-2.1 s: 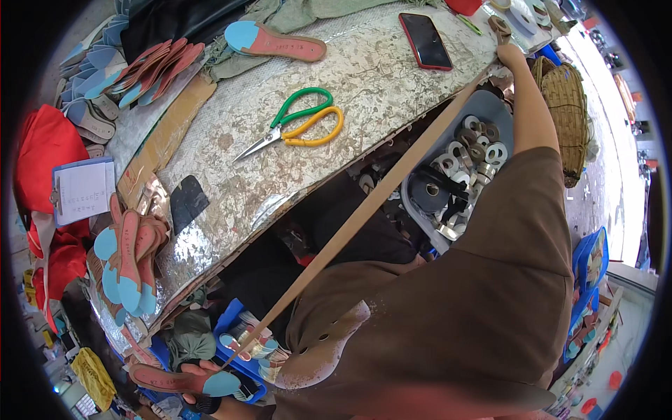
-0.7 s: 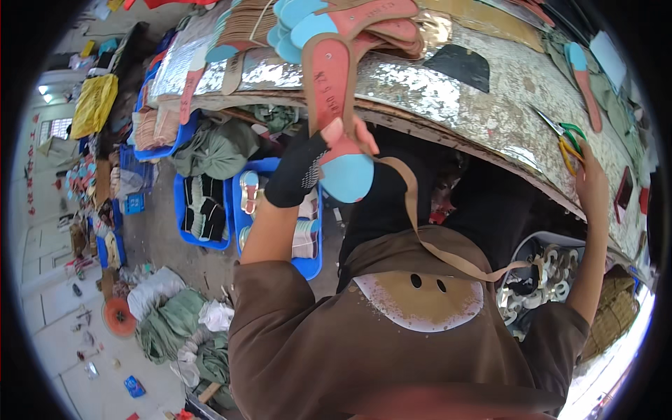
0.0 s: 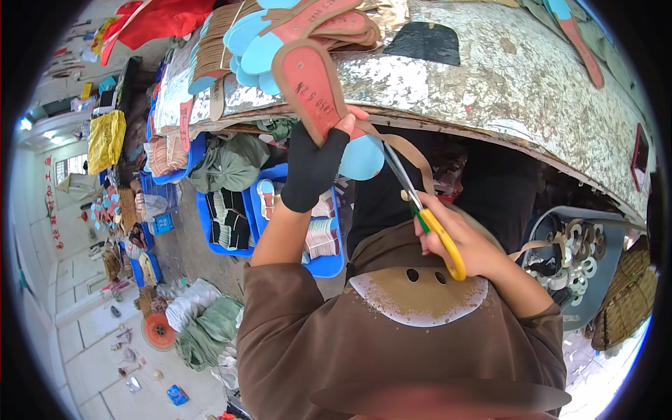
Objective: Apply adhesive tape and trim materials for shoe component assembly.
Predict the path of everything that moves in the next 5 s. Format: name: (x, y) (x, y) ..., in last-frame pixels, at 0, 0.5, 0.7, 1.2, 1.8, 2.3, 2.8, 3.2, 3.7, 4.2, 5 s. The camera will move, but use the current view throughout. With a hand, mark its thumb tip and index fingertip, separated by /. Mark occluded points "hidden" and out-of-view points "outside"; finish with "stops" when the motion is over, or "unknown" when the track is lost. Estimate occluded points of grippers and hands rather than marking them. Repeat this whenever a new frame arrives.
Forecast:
green and yellow scissors: (422, 210) (432, 208) (434, 213) (475, 200) (555, 87) stops
tan adhesive tape strip: (422, 166) (450, 177) (453, 177) (471, 200) (492, 229) stops
pink and blue insole: (328, 113) (395, 213) (404, 233) (324, 180) (374, 136) (390, 146) (393, 150) (393, 137) (424, 150) (304, 9) (295, 4)
small bunch of pink and blue insoles: (578, 42) (578, 42) (578, 42) (578, 42) (578, 42) (578, 42) (578, 42) (578, 42) (578, 42) (578, 42) (572, 29)
left hand: (351, 119)/(360, 118) (391, 185)/(399, 154) (393, 191)/(404, 166) (367, 172)/(366, 153) (411, 156)/(402, 133) (425, 167)/(420, 148) (437, 175)/(429, 154) (430, 164)/(423, 142) (424, 138)/(432, 143) (356, 17)/outside (381, 43)/outside
right hand: (417, 252)/(412, 194) (421, 230)/(424, 190) (423, 236)/(428, 193) (464, 223)/(474, 181) (481, 179)/(479, 158) (449, 171)/(456, 182) (429, 207)/(419, 201) (460, 165)/(465, 178) (446, 177)/(454, 191) (527, 128)/(532, 133) (580, 64)/(583, 43)

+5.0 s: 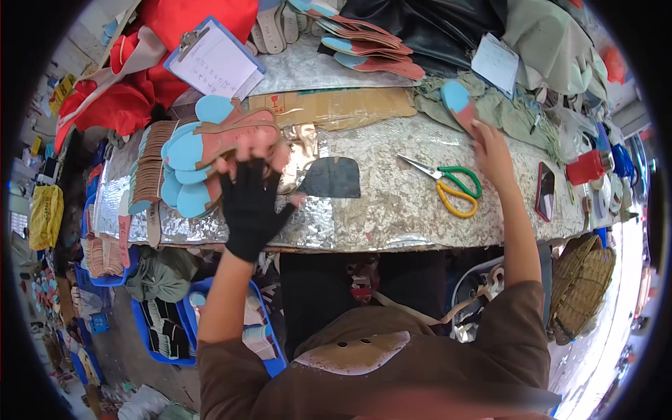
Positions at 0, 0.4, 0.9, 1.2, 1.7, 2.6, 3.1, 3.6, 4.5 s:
tan adhesive tape strip: (415, 313) (415, 313) (415, 313) (415, 313) (415, 313) (415, 313) (415, 313) (414, 313) (389, 298)
pink and blue insole: hidden hidden hidden hidden hidden (332, 72) (313, 224) (364, 203) (373, 209)
pink and blue insole: hidden hidden hidden hidden hidden (360, 64) (342, 139) stops
small bunch of pink and blue insoles: (465, 113) (471, 122) (486, 109) (479, 116) (482, 120) (485, 126) stops
left hand: (292, 184)/(273, 140) (303, 219)/(285, 180) (300, 220)/(286, 185) (300, 219)/(287, 185) (296, 216)/(283, 184) (295, 212)/(284, 189) (326, 246)/(322, 227) (384, 306)/(384, 294) (329, 309)/(331, 303)
right hand: (473, 143)/(476, 121) (483, 146)/(490, 124) (499, 140)/(507, 116) (497, 129)/(502, 105) (357, 18)/(372, 8) (391, 77)/(385, 49) (398, 129)/(407, 122) (384, 220)/(379, 196) (432, 296)/(435, 292)

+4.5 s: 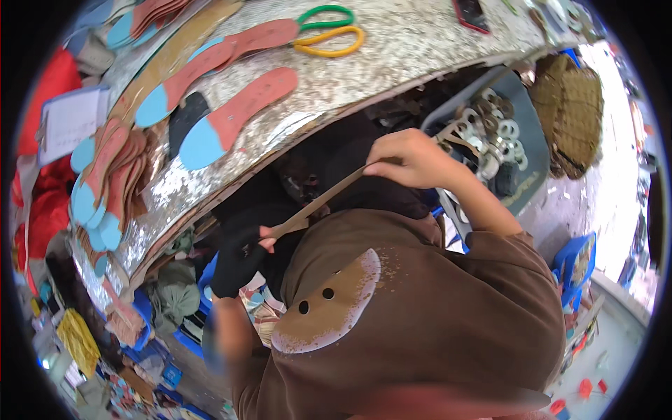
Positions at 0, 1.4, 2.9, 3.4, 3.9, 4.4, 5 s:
tan adhesive tape strip: (323, 199) (262, 169) (300, 107) (305, 148) (315, 146) (330, 143) (274, 162)
pink and blue insole: (235, 115) (235, 115) (235, 115) (246, 124) (271, 115) (288, 106) (241, 215)
left hand: (271, 243)/(271, 236) (226, 183)/(209, 167) (209, 148)/(205, 145) (218, 129)/(218, 122) (247, 128)/(253, 113) (276, 111)/(269, 104) (244, 220)/(236, 207)
right hand: (370, 175)/(374, 168) (257, 163)/(260, 159) (225, 111)/(232, 102) (232, 116)/(233, 105) (266, 101)/(269, 91) (289, 93)/(293, 83) (282, 146)/(282, 136)

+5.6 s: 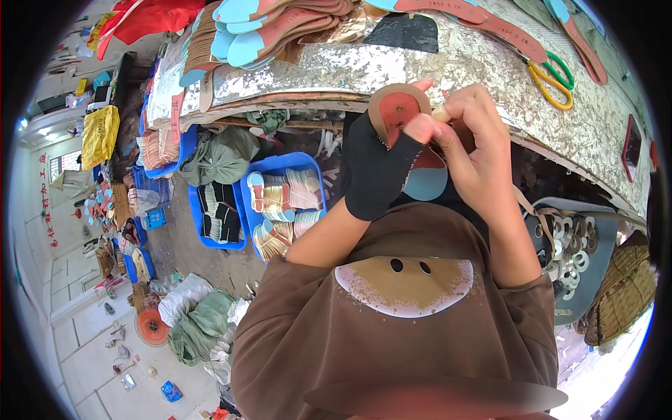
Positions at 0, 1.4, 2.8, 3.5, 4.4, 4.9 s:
green and yellow scissors: (546, 76) (546, 76) (596, 138) (447, 194) (466, 205) (595, 116)
tan adhesive tape strip: (522, 199) (546, 203) (450, 181) (488, 190) (507, 204) (507, 204)
pink and blue insole: (412, 142) (404, 141) (338, 95) (383, 125) (392, 170) (392, 125)
left hand: (422, 114)/(419, 93) (431, 142)/(422, 124) (343, 87)/(369, 103) (400, 128)/(410, 113) (401, 165)/(407, 148) (413, 132)/(413, 121)
right hand: (432, 123)/(442, 117) (449, 149)/(448, 147) (603, 161)/(616, 135) (433, 201)/(424, 184) (448, 229)/(449, 198) (579, 120)/(586, 102)

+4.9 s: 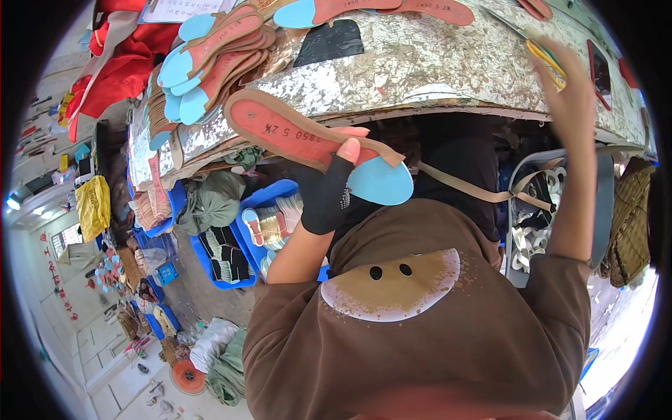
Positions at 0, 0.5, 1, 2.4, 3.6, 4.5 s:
pink and blue insole: (320, 147) (335, 153) (326, 163) (351, 156) (195, 53) (195, 53)
pink and blue insole: (334, 7) (334, 7) (334, 7) (334, 7) (343, 44) (339, 77)
pink and blue insole: (433, 8) (433, 8) (433, 8) (433, 8) outside (415, 9)
left hand: (346, 144)/(348, 132) (369, 148)/(369, 135) (364, 155)/(362, 142) (315, 130)/(356, 125) (337, 64)/(326, 18) (439, 188)/(440, 178)
right hand: (523, 63)/(525, 40) (404, 145)/(404, 118) (407, 153)/(403, 136) (384, 169)/(389, 174) (450, 19)/outside (515, 202)/(526, 188)

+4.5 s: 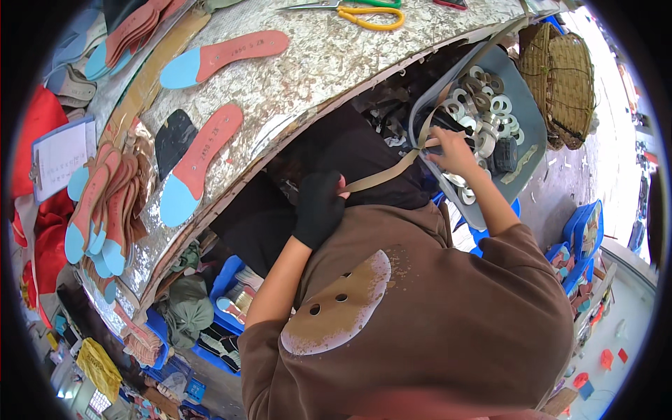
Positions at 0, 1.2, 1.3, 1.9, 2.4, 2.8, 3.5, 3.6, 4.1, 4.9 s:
tan adhesive tape strip: (383, 175) (332, 193) (336, 192) (370, 189) (351, 205) (341, 223) (298, 203) (293, 207) (254, 245) (201, 238)
left hand: (346, 195)/(341, 186) (272, 237)/(269, 233) (276, 241)/(273, 238) (321, 256)/(319, 258) (304, 254)/(300, 252) (274, 277)/(269, 271) (216, 286)/(211, 276) (216, 283)/(212, 271) (234, 226)/(228, 216) (193, 164)/(185, 153)
right hand: (430, 154)/(432, 136) (392, 137)/(394, 128) (400, 132)/(401, 124) (451, 105)/(451, 100) (433, 116)/(432, 102) (404, 168)/(395, 148) (422, 116)/(418, 100) (430, 114)/(426, 100) (236, 203)/(235, 204) (183, 129)/(178, 118)

